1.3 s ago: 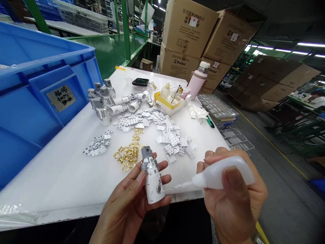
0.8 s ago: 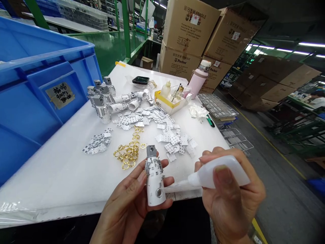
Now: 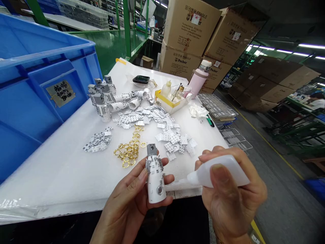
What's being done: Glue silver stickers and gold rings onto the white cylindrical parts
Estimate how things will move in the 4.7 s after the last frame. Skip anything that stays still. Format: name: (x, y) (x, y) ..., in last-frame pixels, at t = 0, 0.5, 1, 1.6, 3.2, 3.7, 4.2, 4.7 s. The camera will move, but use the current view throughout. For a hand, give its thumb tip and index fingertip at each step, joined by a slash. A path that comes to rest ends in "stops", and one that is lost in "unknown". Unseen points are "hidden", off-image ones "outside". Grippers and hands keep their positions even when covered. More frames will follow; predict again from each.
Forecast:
white cylindrical part with grey top: (155, 175) (155, 174) (155, 174) (154, 175) hidden (136, 169) (136, 166) (136, 172)
white glue squeeze bottle: (217, 173) (224, 177) (220, 182) (217, 181) hidden hidden hidden hidden
small gold ring: hidden hidden hidden hidden (150, 165) (161, 171) (154, 177) (153, 179)
right hand: (214, 164)/(203, 164) (226, 167)/(211, 166) (217, 175)/(206, 172) (210, 172)/(202, 173) (152, 168)/(149, 165) (162, 178)/(161, 168) (157, 183)/(153, 178) (157, 183)/(152, 182)

